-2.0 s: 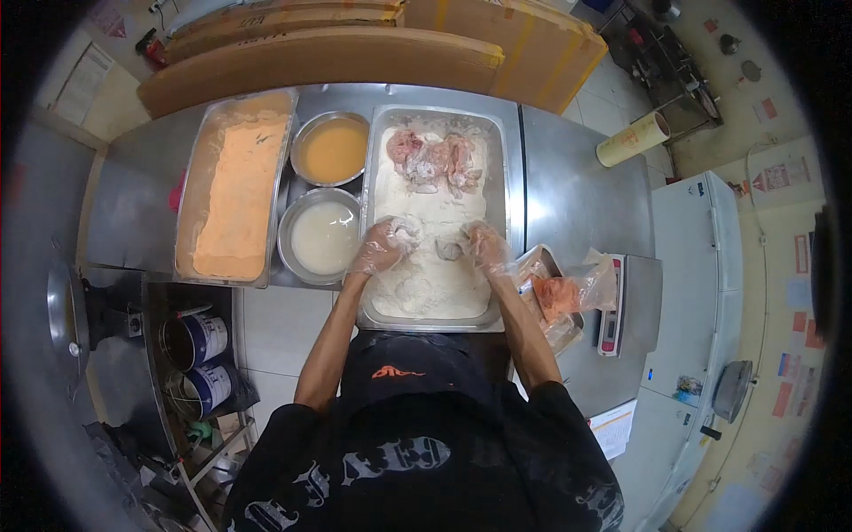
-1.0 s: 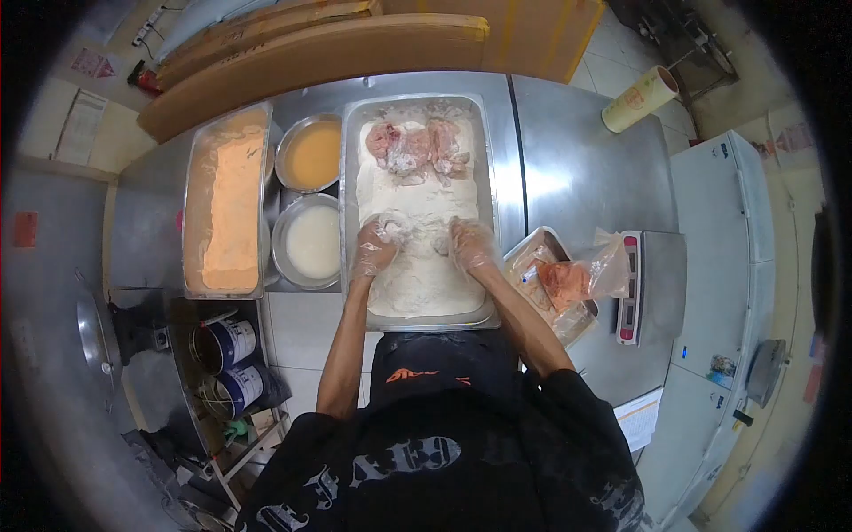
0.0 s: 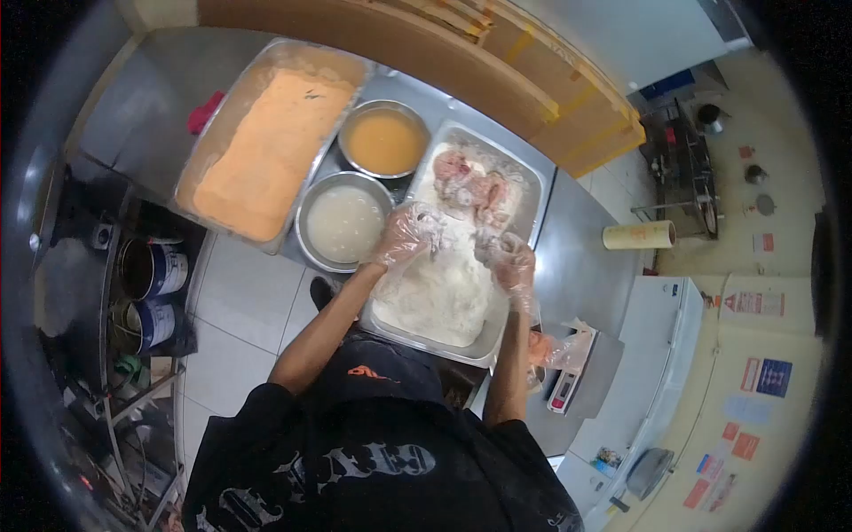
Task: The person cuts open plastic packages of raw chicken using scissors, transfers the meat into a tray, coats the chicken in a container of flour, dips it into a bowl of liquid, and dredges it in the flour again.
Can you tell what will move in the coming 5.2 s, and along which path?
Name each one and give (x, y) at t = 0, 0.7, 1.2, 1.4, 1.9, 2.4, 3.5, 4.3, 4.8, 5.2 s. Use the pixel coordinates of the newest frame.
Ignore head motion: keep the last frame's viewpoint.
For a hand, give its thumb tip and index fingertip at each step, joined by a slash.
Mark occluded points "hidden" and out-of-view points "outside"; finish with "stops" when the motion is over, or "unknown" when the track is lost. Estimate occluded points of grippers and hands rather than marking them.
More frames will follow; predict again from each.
floured raw chicken piece: (429, 227) (348, 244) (358, 243) (348, 227) (367, 194) (460, 200) (461, 191) stops
floured raw chicken piece: (494, 250) (351, 209) (354, 212) (348, 207) (394, 199) (497, 204) (494, 212) stops
floured raw chicken piece: hidden hidden hidden hidden hidden hidden (456, 218) (417, 251) hidden hidden
left hand: (429, 233)/(424, 219) (331, 245)/(336, 242) (343, 255)/(348, 249) (328, 240)/(332, 230) (341, 202)/(340, 181) (459, 208)/(469, 184) (467, 226)/(459, 224) (420, 270)/(410, 251) (417, 324)/(411, 276) (423, 320)/(426, 294)
right hand: (494, 244)/(494, 243) (339, 202)/(344, 200) (345, 208)/(343, 202) (346, 201)/(351, 196) (391, 191)/(387, 189) (501, 201)/(511, 190) (476, 286)/(482, 279) (465, 280)/(464, 278) (440, 305)/(445, 292) (461, 306)/(465, 307)

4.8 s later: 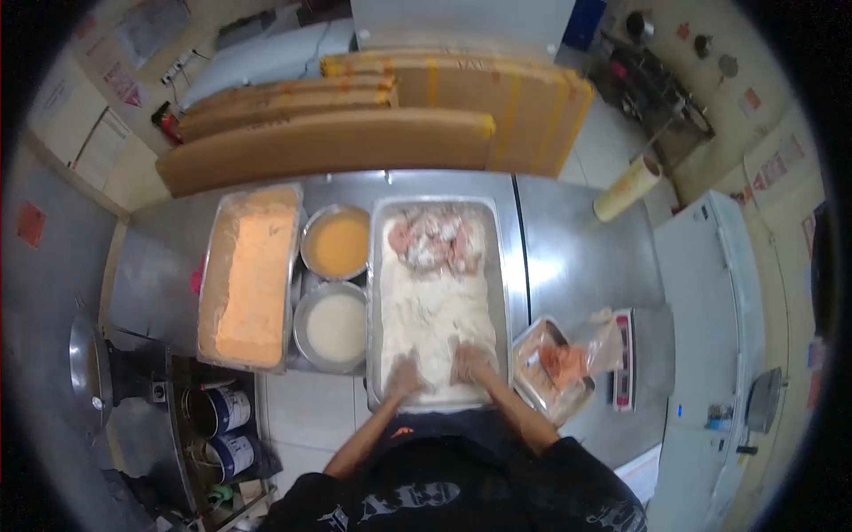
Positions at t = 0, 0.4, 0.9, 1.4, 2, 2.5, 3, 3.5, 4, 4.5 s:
floured raw chicken piece: hidden hidden hidden hidden (407, 351) (407, 348) (407, 354) (407, 354) (409, 346) (428, 316)
left hand: (430, 389)/(411, 349) (433, 385)/(428, 360) (418, 369)/(425, 347) (426, 363)/(419, 338) (404, 367)/(391, 350) (413, 358)/(406, 339) (414, 356)/(408, 344) (413, 356)/(405, 346) (407, 349)/(398, 338) (417, 317)/(417, 307)
right hand: (456, 362)/(456, 349) (474, 355)/(477, 355) (451, 365)/(452, 346) (446, 360)/(444, 341) (466, 357)/(470, 342) (454, 356)/(458, 340) (456, 310)/(454, 312) (449, 325)/(448, 311) (436, 320)/(435, 320) (448, 309)/(454, 307)

